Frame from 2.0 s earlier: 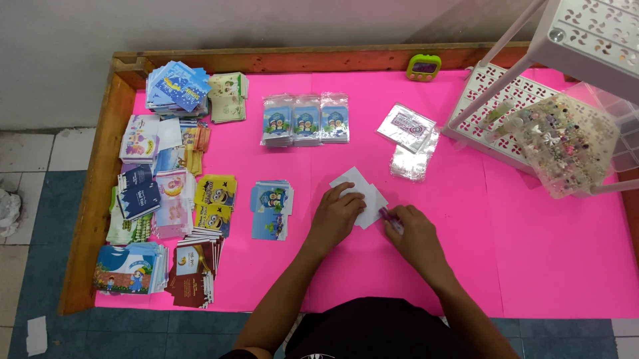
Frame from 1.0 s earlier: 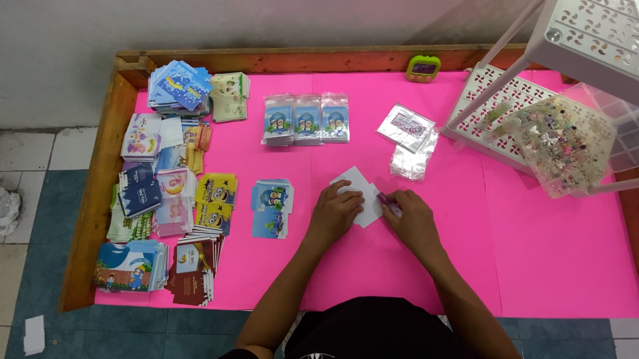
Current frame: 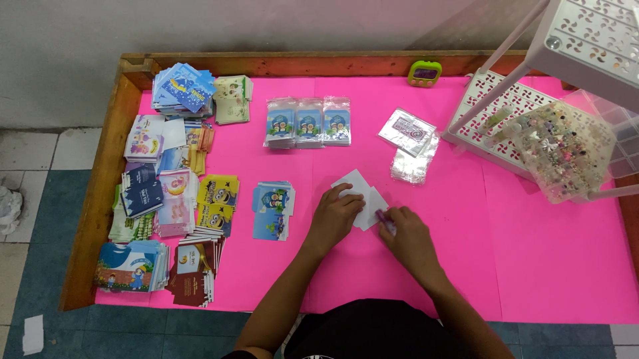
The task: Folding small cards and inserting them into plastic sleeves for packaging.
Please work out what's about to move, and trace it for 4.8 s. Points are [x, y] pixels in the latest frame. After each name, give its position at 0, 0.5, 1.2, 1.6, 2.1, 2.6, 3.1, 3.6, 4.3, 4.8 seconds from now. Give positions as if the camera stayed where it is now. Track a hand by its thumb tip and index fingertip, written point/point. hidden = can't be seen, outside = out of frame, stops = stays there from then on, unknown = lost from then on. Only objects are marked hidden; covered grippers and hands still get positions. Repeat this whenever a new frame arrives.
purple glue stick: [385, 221] [385, 227] [384, 199] [384, 203] [381, 234] [385, 230] [385, 199] [392, 182] [451, 175] [448, 174]
left hand: [360, 206]/[362, 205] [359, 206]/[361, 206] [360, 206]/[362, 205] [360, 205]/[360, 200] [359, 205]/[354, 187] [360, 206]/[353, 186] [361, 206]/[355, 188] [361, 208]/[362, 195] [371, 239]/[373, 208] [374, 235]/[375, 212]
right hand: [381, 227]/[385, 219] [376, 232]/[381, 224] [378, 203]/[383, 196] [377, 207]/[382, 200] [374, 237]/[374, 228] [378, 236]/[378, 226] [380, 204]/[383, 196] [388, 187]/[394, 174] [436, 178]/[460, 165] [433, 199]/[462, 194]

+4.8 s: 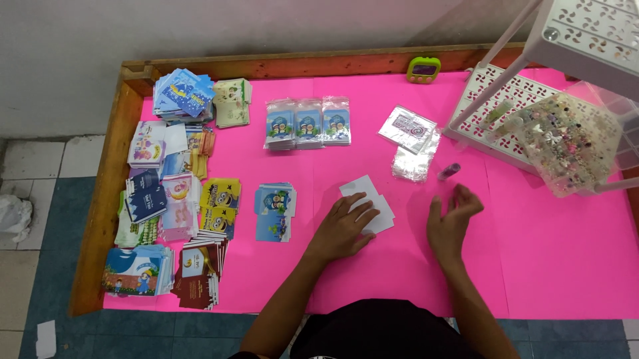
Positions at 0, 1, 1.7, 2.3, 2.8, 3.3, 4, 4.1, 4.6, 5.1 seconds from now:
left hand: [376, 234]/[376, 212] [364, 220]/[360, 219] [368, 224]/[368, 218] [367, 223]/[369, 219] [366, 224]/[370, 221] [367, 224]/[371, 221] [371, 221]/[369, 219] [371, 221]/[370, 218] [371, 221]/[369, 217] [366, 223]/[369, 217]
right hand: [435, 197]/[464, 191] [386, 217]/[388, 212] [384, 214]/[388, 211] [386, 213]/[389, 208] [386, 214]/[388, 208] [387, 213]/[389, 208] [380, 219]/[389, 210] [381, 219]/[388, 209] [387, 213]/[393, 207] [383, 218]/[393, 208]

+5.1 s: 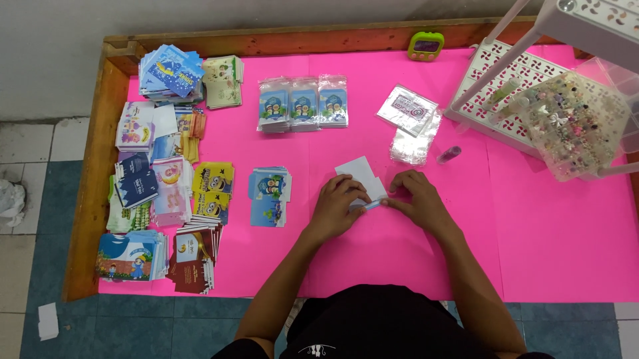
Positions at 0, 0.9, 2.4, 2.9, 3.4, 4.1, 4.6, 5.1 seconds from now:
blue cartoon envelope card with white back: [360, 182] [358, 182] [359, 184] [356, 182] [355, 182] [360, 188] [359, 201] [358, 201]
left hand: [364, 208]/[367, 202] [351, 214]/[362, 199] [349, 209]/[362, 197] [350, 210]/[362, 196] [352, 210]/[362, 195] [365, 209]/[363, 185] [361, 192]/[356, 181] [358, 190]/[359, 182]
right hand: [382, 202]/[392, 192] [363, 213]/[374, 220] [387, 204]/[395, 211] [359, 214]/[367, 218] [359, 215]/[366, 219] [395, 194]/[401, 199] [377, 201]/[376, 175] [375, 200]/[374, 177]

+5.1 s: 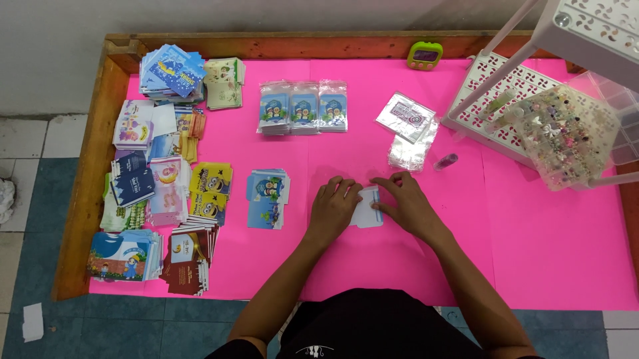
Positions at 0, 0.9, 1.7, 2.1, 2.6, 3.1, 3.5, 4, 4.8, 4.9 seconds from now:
left hand: [358, 195]/[359, 187] [351, 200]/[363, 194] [354, 209]/[363, 195] [353, 210]/[363, 193] [357, 210]/[363, 194] [356, 209]/[358, 195] [357, 209]/[357, 197] [359, 208]/[358, 199] [356, 213]/[361, 195] [355, 213]/[361, 194]
right hand: [375, 205]/[374, 182] [379, 207]/[374, 192] [381, 206]/[373, 191] [380, 208]/[376, 194] [379, 209]/[379, 192] [374, 186]/[379, 187] [357, 189]/[366, 194] [362, 190]/[369, 194] [383, 188]/[391, 192] [380, 184]/[388, 190]

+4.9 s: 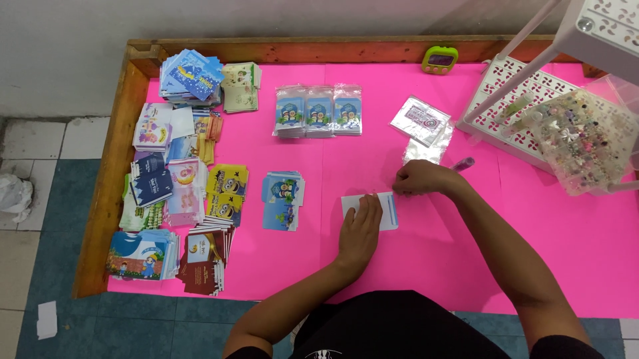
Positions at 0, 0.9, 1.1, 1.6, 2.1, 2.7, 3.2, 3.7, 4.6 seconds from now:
blue cartoon envelope card with white back: [369, 212] [369, 213] [369, 213] [368, 212] [369, 212] [367, 208] [377, 190] [386, 166] [375, 183]
left hand: [370, 218]/[376, 200] [372, 216]/[376, 200] [372, 216]/[376, 201] [377, 214]/[376, 207] [375, 214]/[379, 203] [386, 213]/[391, 201] [373, 199]/[339, 176] [378, 190]/[375, 194] [380, 195]/[376, 198]
right hand: [396, 190]/[404, 195] [397, 194]/[407, 198] [397, 191]/[407, 195] [381, 193]/[391, 198] [392, 192]/[394, 185] [390, 203]/[389, 195] [386, 193]/[393, 183] [390, 186]/[389, 193] [400, 191]/[389, 180]

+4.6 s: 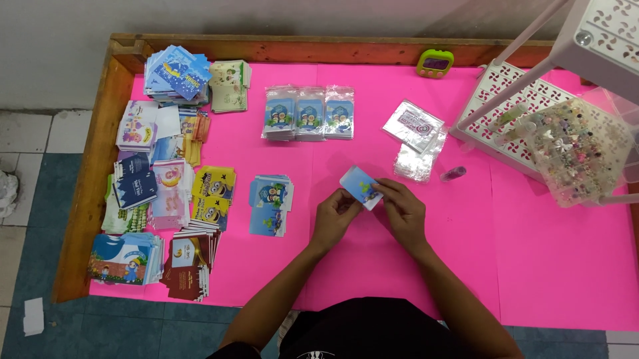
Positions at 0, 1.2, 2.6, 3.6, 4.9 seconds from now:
blue cartoon envelope card with white back: [361, 187] [374, 194] [367, 190] [367, 190] [375, 201]
right hand: [386, 196]/[375, 185] [380, 194]/[386, 180] [371, 199]/[378, 185] [371, 208]/[378, 192] [382, 194]/[384, 194]

